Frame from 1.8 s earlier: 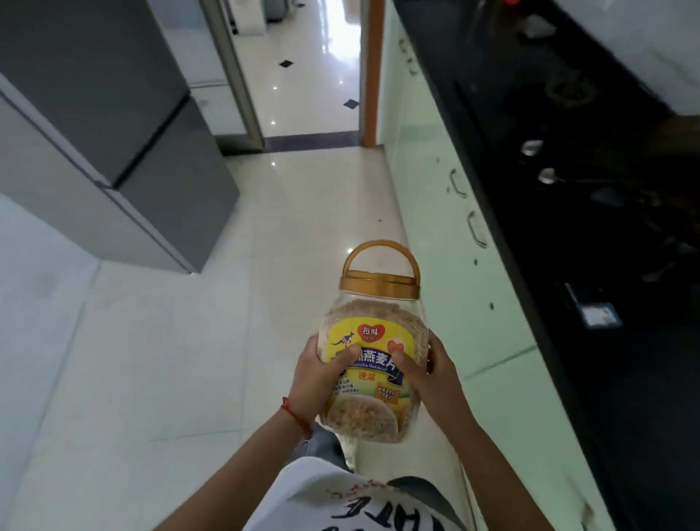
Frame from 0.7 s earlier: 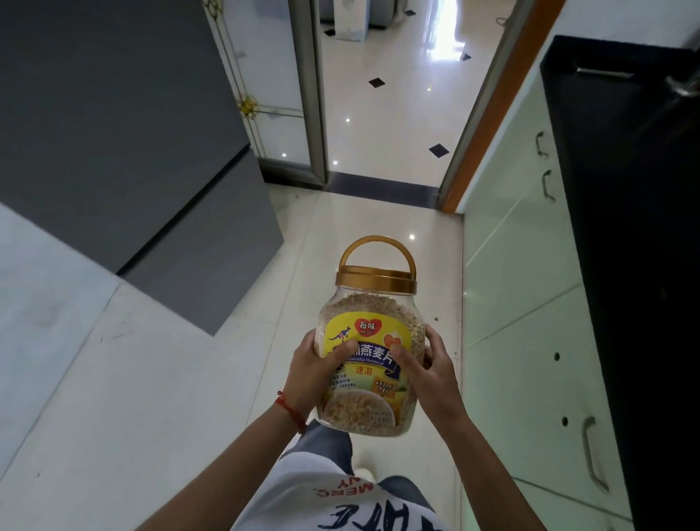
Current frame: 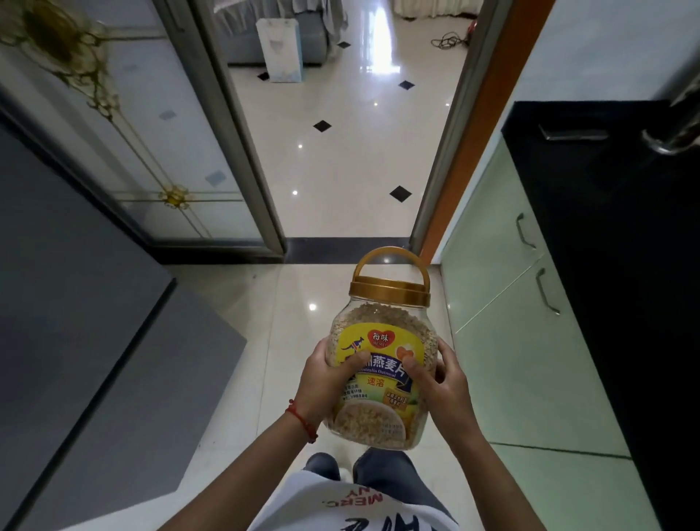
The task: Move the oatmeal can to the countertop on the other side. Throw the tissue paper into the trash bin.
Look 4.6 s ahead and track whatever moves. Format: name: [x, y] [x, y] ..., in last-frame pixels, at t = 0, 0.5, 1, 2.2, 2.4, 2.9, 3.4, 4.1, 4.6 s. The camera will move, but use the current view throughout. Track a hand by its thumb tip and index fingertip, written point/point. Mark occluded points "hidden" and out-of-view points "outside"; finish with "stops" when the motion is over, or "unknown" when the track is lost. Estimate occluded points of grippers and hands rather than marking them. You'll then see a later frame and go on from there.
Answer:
oatmeal jar with gold lid: [382, 361] [447, 188] [508, 114] outside outside outside outside outside hidden
left hand: [369, 353]/[355, 337] [424, 210]/[411, 208] [495, 137]/[477, 142] [671, 128]/[679, 126] [683, 125]/[698, 116] [698, 139]/outside [695, 135]/[687, 132] [612, 219]/[613, 227] [476, 305]/[474, 310]
right hand: [405, 362]/[418, 328] [467, 187]/[463, 198] [513, 131]/[524, 151] [680, 137]/outside [677, 153]/outside outside outside [567, 276]/[564, 290] [365, 326]/[362, 334]

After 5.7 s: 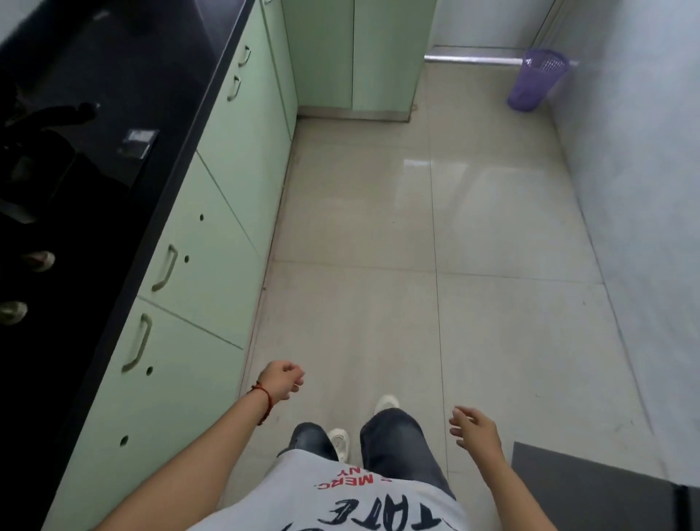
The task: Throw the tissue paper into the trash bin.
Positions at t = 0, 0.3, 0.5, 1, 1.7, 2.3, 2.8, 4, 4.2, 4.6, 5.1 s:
crumpled white tissue: hidden hidden hidden outside outside outside outside outside outside outside [382, 14]
left hand: [301, 370]/[303, 375] [337, 293]/[340, 294] [344, 264]/[348, 265] [321, 186]/[324, 184] [317, 82]/[321, 78] [299, 53]/[302, 53] outside outside outside outside outside/[319, 3]
right hand: [454, 412]/[452, 411] [482, 323]/[478, 324] [471, 260]/[467, 263] [429, 161]/[427, 164] [409, 74]/[408, 77] [372, 16]/[370, 18] outside outside outside outside outside

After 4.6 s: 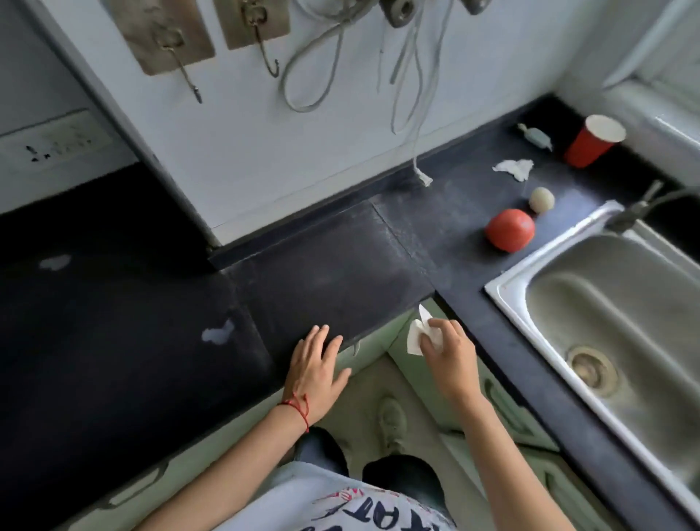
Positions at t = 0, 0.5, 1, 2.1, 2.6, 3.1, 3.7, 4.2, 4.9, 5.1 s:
crumpled white tissue: [423, 333] outside outside outside outside outside outside outside outside hidden
left hand: [345, 371]/[335, 349] [394, 483]/[389, 466] outside outside outside outside outside outside outside outside
right hand: [422, 337]/[427, 324] outside outside outside outside outside outside outside outside outside

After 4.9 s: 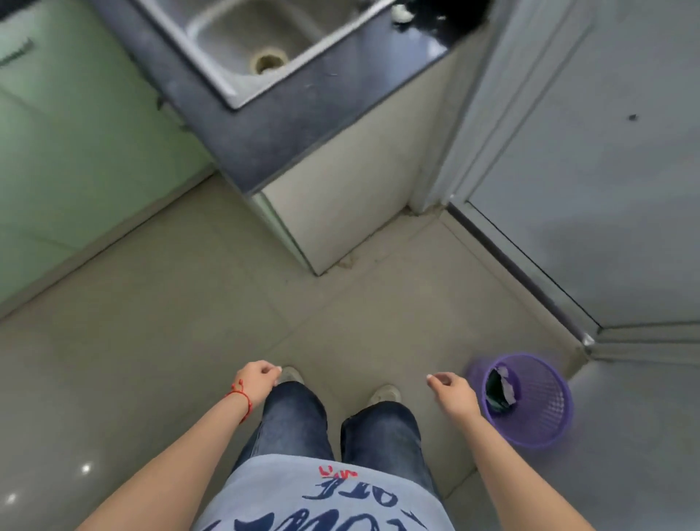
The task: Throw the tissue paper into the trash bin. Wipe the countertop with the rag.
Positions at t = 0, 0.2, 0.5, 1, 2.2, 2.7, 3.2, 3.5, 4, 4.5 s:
left hand: [279, 369]/[281, 379] [234, 389]/[232, 399] [131, 407]/[130, 417] [12, 423]/[11, 436] outside outside outside outside outside outside
right hand: [426, 376]/[430, 379] [374, 351]/[380, 354] [280, 335]/[291, 337] [172, 277]/[168, 281] outside outside outside outside outside outside

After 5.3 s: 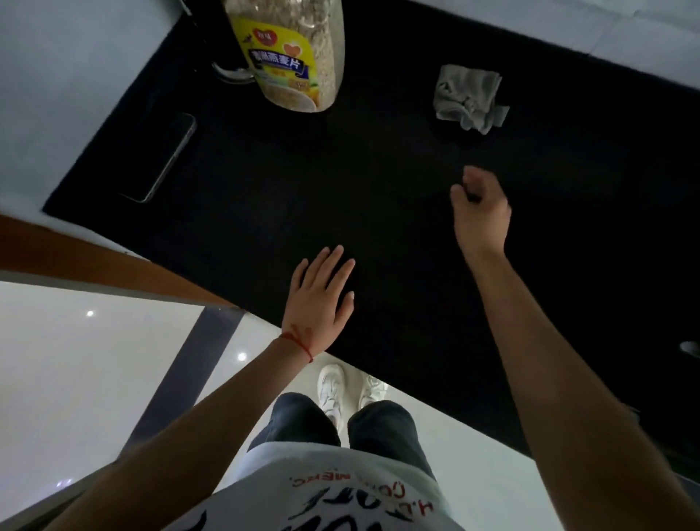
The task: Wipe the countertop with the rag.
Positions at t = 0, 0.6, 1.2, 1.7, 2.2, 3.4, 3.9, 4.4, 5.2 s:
gray rag: [469, 99] [469, 87] [448, 193] [450, 412] outside outside outside outside outside
left hand: [351, 291]/[349, 263] [350, 286]/[348, 257] [351, 290]/[349, 264] [377, 346]/[384, 321] outside outside outside outside outside
right hand: [456, 183]/[467, 163] [458, 110]/[467, 75] [443, 215]/[449, 189] [439, 434]/[452, 407] outside outside outside outside outside

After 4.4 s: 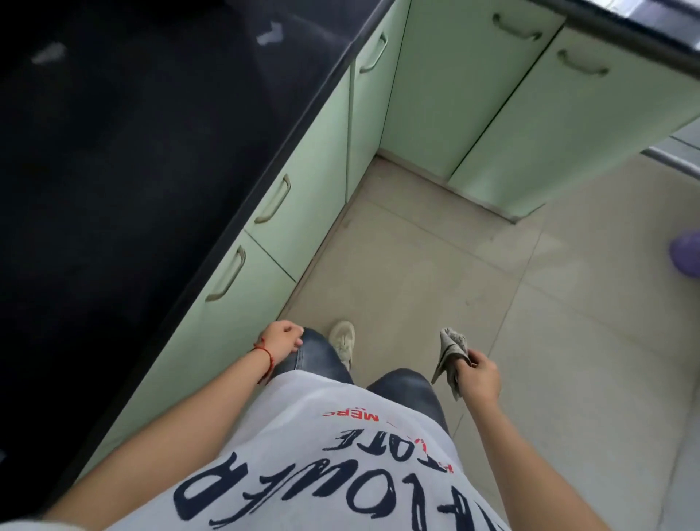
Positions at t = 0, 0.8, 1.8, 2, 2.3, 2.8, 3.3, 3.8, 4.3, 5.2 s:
gray rag: [452, 359] [402, 97] [271, 32] [261, 28] [259, 55] [85, 23] [40, 42] [53, 55] [41, 49] [77, 69]
left hand: [299, 328]/[304, 335] [327, 199]/[329, 202] [254, 112]/[233, 99] [253, 112]/[232, 99] [240, 110]/[225, 102] [130, 131]/[108, 137] [128, 136]/[107, 139] [130, 137]/[108, 140] [130, 137]/[107, 139] [119, 131]/[101, 135]
right hand: [458, 359]/[451, 356] [402, 91]/[402, 99] [286, 46]/[259, 36] [280, 34]/[251, 35] [278, 63]/[248, 59] [110, 30]/[74, 26] [68, 53]/[25, 51] [77, 62]/[42, 64] [68, 56]/[30, 57] [100, 74]/[75, 86]

